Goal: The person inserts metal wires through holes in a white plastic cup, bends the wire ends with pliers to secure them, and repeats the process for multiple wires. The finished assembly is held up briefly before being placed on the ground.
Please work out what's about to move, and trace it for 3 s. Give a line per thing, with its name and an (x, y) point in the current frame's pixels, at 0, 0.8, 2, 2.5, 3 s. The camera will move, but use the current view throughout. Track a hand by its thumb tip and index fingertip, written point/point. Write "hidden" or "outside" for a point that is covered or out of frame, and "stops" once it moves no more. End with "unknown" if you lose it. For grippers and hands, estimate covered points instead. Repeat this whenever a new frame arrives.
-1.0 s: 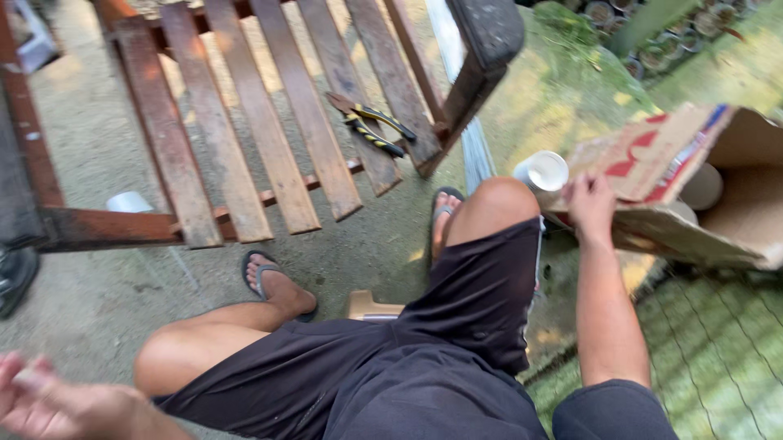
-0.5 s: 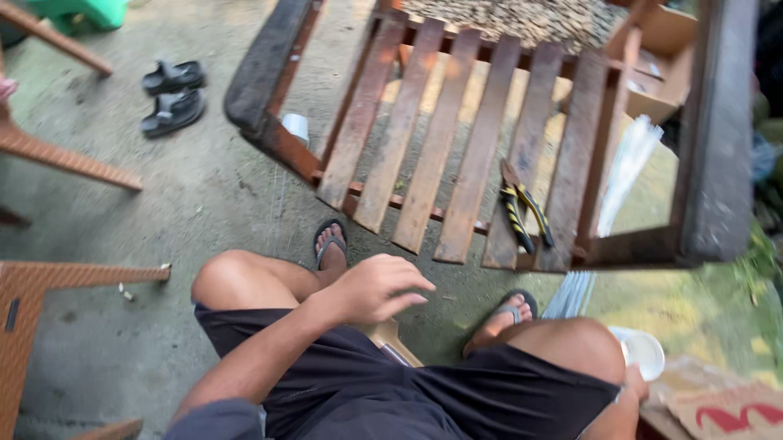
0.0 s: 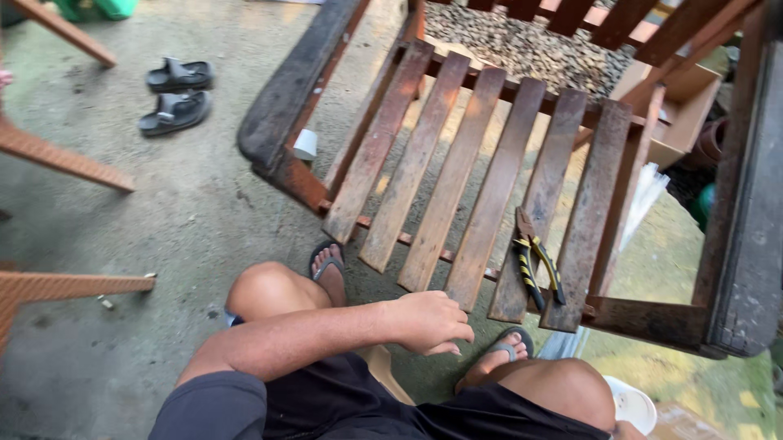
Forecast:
white plastic cup with holes: (631, 407) (643, 414) (445, 219) (436, 228) (436, 228)
left hand: (454, 356)/(466, 341) (454, 358)/(464, 340) (424, 264)/(418, 186) (427, 265)/(426, 194) (431, 287)/(433, 230)
right hand: (633, 365)/(620, 380) (635, 391)/(619, 396) (466, 226)/(473, 225) (501, 307)/(519, 290) (560, 421)/(573, 424)

